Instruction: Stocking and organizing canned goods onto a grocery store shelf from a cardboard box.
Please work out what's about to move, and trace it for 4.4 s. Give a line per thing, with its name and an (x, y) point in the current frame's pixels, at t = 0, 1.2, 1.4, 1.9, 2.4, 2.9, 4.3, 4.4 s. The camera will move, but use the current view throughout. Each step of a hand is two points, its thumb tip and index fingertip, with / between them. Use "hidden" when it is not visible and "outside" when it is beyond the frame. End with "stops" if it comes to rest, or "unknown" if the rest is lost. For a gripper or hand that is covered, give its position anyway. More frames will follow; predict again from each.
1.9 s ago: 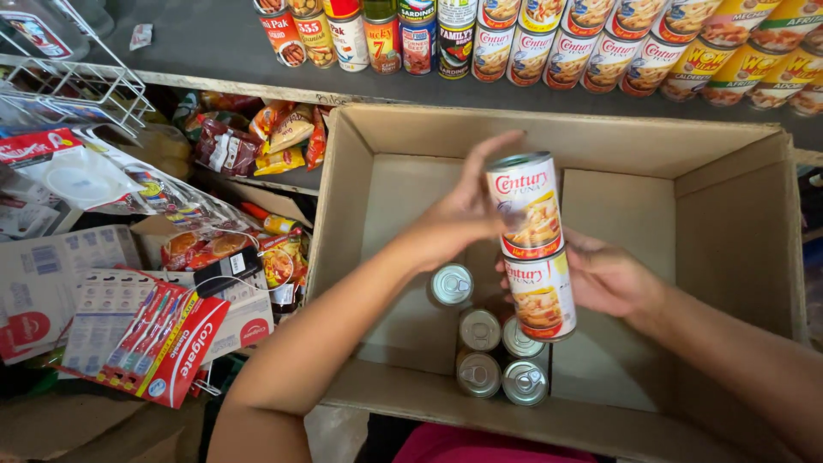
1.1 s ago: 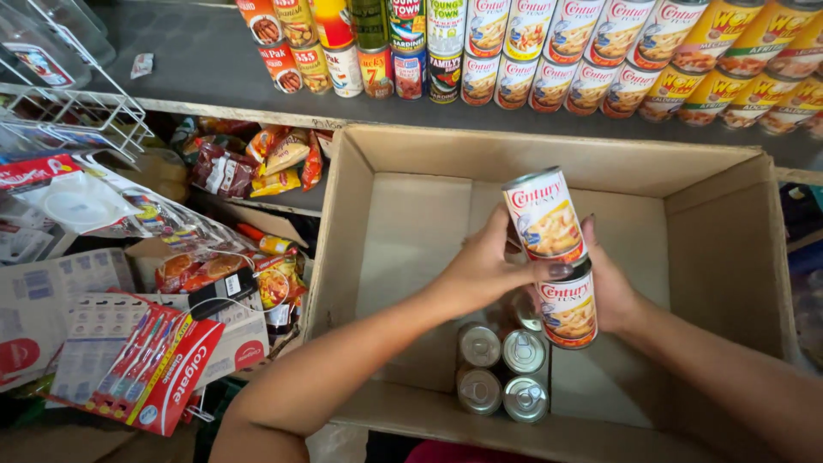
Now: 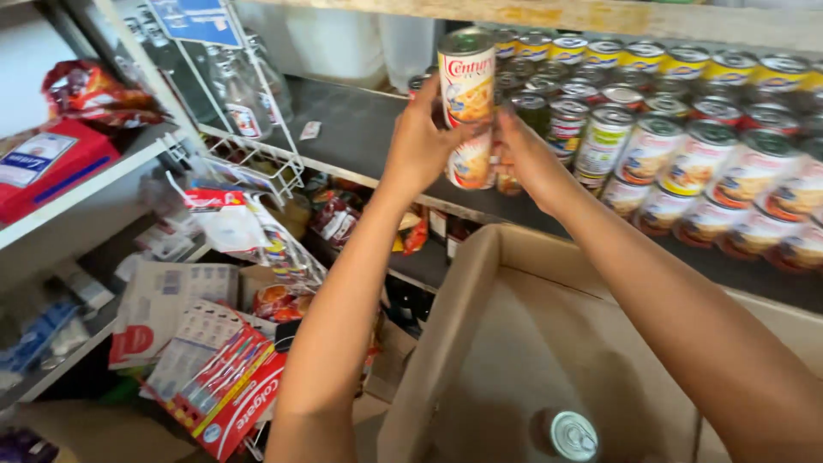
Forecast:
white Century Tuna can: (468, 80) (418, 111) (416, 112) (414, 115) stops
white Century Tuna can: (472, 157) (421, 160) (422, 161) (417, 156) (410, 165) stops
red Family's sardines can: (566, 435) (566, 435) (566, 435) (566, 435) (566, 435) hidden (725, 388) (711, 394)
blue and white can: outside outside outside outside outside outside (632, 422) (638, 429)
left hand: (482, 126)/(459, 70) (421, 143)/(400, 131) (417, 143)/(399, 127) (425, 145)/(400, 128) (485, 121)/(471, 80) (576, 462)/(606, 434) (638, 431)/(658, 372) (644, 439)/(662, 374)
right hand: (502, 109)/(470, 114) (448, 192)/(432, 143) (453, 198)/(430, 149) (452, 197)/(431, 154) (450, 153)/(449, 127) (642, 458)/(629, 435) (778, 399)/(780, 365) (759, 409)/(766, 366)

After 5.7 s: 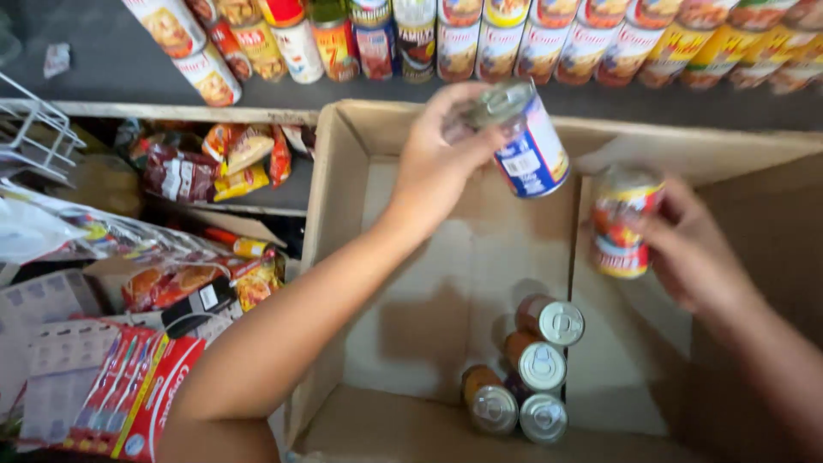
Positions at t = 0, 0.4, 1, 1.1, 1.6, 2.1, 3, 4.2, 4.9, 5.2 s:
red Family's sardines can: (625, 224) (592, 259) (542, 272) (538, 270) (459, 214) (245, 71) (228, 58) (257, 77) stops
blue and white can: (523, 141) (566, 176) (511, 191) (510, 191) (413, 114) outside outside hidden hidden (219, 11)
red Family's sardines can: (552, 320) (552, 320) (552, 320) (552, 320) (552, 320) (552, 320) (552, 320) (552, 320) (562, 249) (610, 171)
yellow Wow Ulam menudo can: (535, 360) (535, 360) (535, 360) (535, 360) (535, 360) (535, 360) (535, 360) (535, 360) (536, 278) (537, 240)
left hand: (511, 141)/(494, 93) (550, 170)/(536, 121) (506, 216)/(488, 132) (504, 217)/(484, 130) (420, 155)/(380, 68) outside (209, 53)/(185, 48) (504, 276)/(506, 267) (524, 380)/(519, 344) (529, 265)/(533, 216)
right hand: (632, 213)/(628, 180) (583, 259)/(582, 199) (534, 268)/(523, 222) (531, 264)/(519, 210) (452, 206)/(439, 143) (225, 57)/(213, 5) (231, 59)/(253, 43) (582, 297)/(561, 257) (579, 287)/(558, 235) (611, 197)/(643, 139)

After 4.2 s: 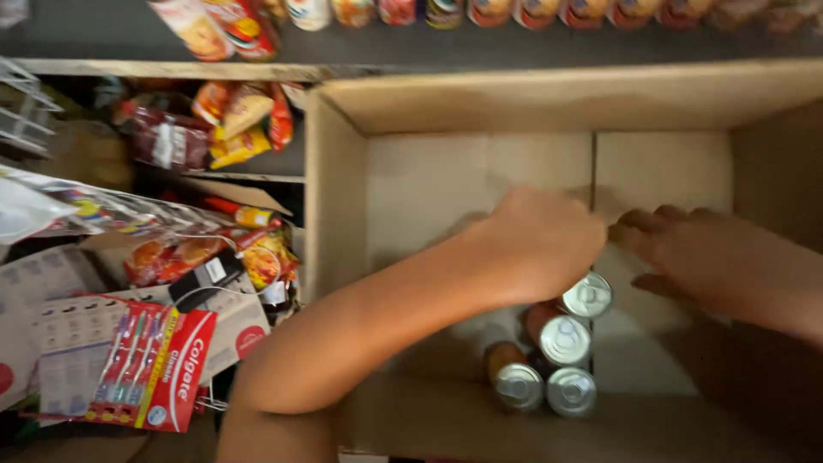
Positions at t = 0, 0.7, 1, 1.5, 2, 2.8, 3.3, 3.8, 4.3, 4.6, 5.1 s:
red Family's sardines can: (584, 295) (625, 229) (707, 139) (654, 176) (670, 166) (678, 193) (669, 206) (680, 190) (670, 198) (674, 193) (681, 194)
yellow Wow Ulam menudo can: (558, 334) (582, 255) (593, 217) (588, 198) (593, 192) (619, 66) (647, 108) (594, 111) (567, 211) (555, 233) (555, 233)
left hand: (569, 263)/(568, 251) (572, 368)/(564, 328) (589, 247)/(596, 189) (600, 225)/(595, 176) (629, 216)/(618, 167) (627, 68)/(624, 23) (677, 120)/(667, 62) (640, 128)/(607, 82) (563, 237)/(591, 195) (586, 341)/(635, 329) (552, 407)/(610, 421)
right hand: (646, 282)/(620, 236) (647, 272)/(625, 212) (710, 172)/(764, 98) (671, 206)/(693, 128) (680, 195)/(721, 110) (678, 206)/(686, 146) (666, 217)/(669, 158) (672, 215)/(696, 145) (658, 225)/(692, 168) (660, 225)/(697, 166) (674, 218)/(705, 163)

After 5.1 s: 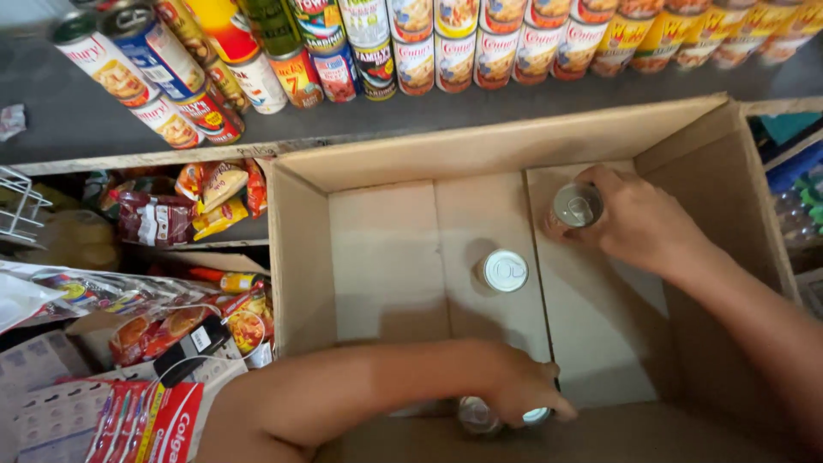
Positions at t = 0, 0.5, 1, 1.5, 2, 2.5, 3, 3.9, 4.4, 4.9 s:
red Family's sardines can: (575, 210) (568, 212) (569, 244) (548, 226) (351, 90) (235, 100) (230, 94) (249, 105) stops
blue and white can: (532, 409) (518, 170) (526, 184) (527, 149) outside (156, 30) (171, 36) (197, 48) stops
yellow Wow Ulam menudo can: (502, 271) (502, 271) (502, 271) (502, 271) (502, 271) (502, 271) (502, 271) (502, 271) (500, 258) (631, 131)
yellow Wow Ulam menudo can: (478, 414) (478, 414) (478, 414) (478, 414) (478, 414) (478, 414) (478, 414) (478, 414) (498, 391) (525, 251)
left hand: (518, 423)/(572, 428) (484, 149)/(489, 117) (519, 164)/(500, 115) (519, 154)/(491, 81) (310, 28)/outside (181, 72)/(135, 47) (204, 90)/(174, 82) (478, 358)/(493, 356) (466, 409)/(528, 388) (521, 248)/(547, 197)
right hand: (571, 231)/(584, 182) (574, 230)/(576, 171) (557, 250)/(545, 201) (549, 226)/(537, 174) (332, 70)/outside (207, 94)/(187, 46) (228, 75)/(236, 51) (474, 230)/(433, 183) (511, 279)/(476, 243) (667, 137)/(691, 94)

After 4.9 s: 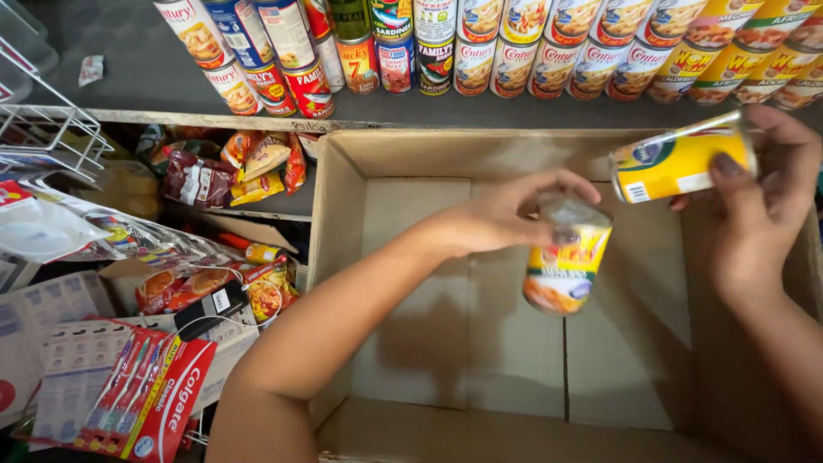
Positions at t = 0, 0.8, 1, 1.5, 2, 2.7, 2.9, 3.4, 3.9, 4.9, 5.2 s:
yellow Wow Ulam menudo can: (682, 159) (632, 185) (628, 164) (589, 151) (498, 233) (549, 240) (614, 173) (608, 186) (506, 50) (277, 5) (281, 17)
yellow Wow Ulam menudo can: (566, 257) (543, 252) (544, 238) (515, 179) (509, 187) (512, 229) (508, 202) (547, 208) (469, 153) (297, 72) (299, 78)
left hand: (562, 254)/(593, 209) (567, 230)/(569, 204) (565, 222)/(569, 189) (534, 166)/(528, 130) (527, 161)/(518, 140) (541, 209)/(535, 200) (533, 216)/(521, 168) (567, 243)/(556, 182) (503, 139)/(481, 91) (345, 69)/(291, 50) (343, 75)/(292, 58)
right hand: (725, 163)/(755, 124) (681, 179)/(666, 142) (656, 190)/(646, 135) (577, 195)/(555, 185) (546, 217)/(529, 202) (555, 223)/(553, 206) (623, 166)/(630, 145) (611, 186)/(632, 134) (529, 133)/(543, 60) (335, 84)/(343, 65) (335, 90)/(336, 67)

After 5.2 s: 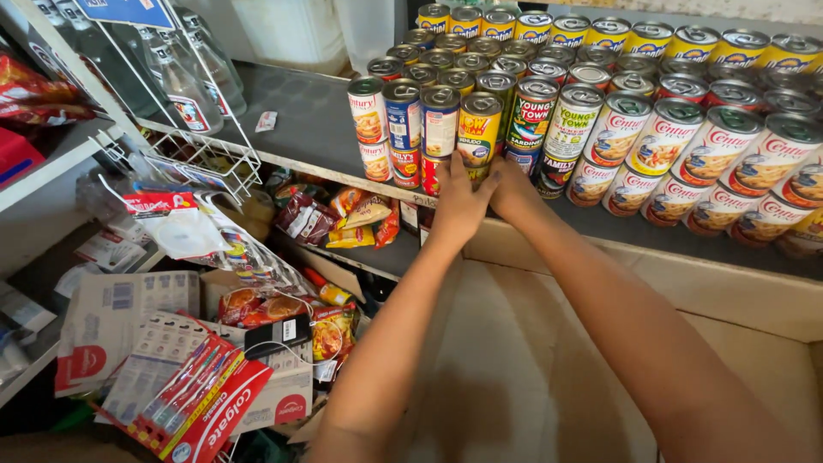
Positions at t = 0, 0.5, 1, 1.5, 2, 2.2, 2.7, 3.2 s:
green Fresca tuna can: hidden hidden outside outside (619, 28) (659, 147) (518, 183) (510, 173)
green Fresca tuna can: hidden hidden outside outside (811, 54) (777, 192) (573, 196) (544, 185)
left hand: (497, 175)/(454, 150) (513, 211)/(499, 213) (525, 197)/(512, 198) outside (662, 43)/outside (693, 181)/(676, 121) (538, 188)/(533, 150) (514, 183)/(528, 158)
right hand: (477, 181)/(483, 162) (490, 215)/(488, 196) (610, 178)/(606, 151) outside (819, 116)/outside (768, 228)/outside (570, 210)/(595, 161) (544, 189)/(581, 163)

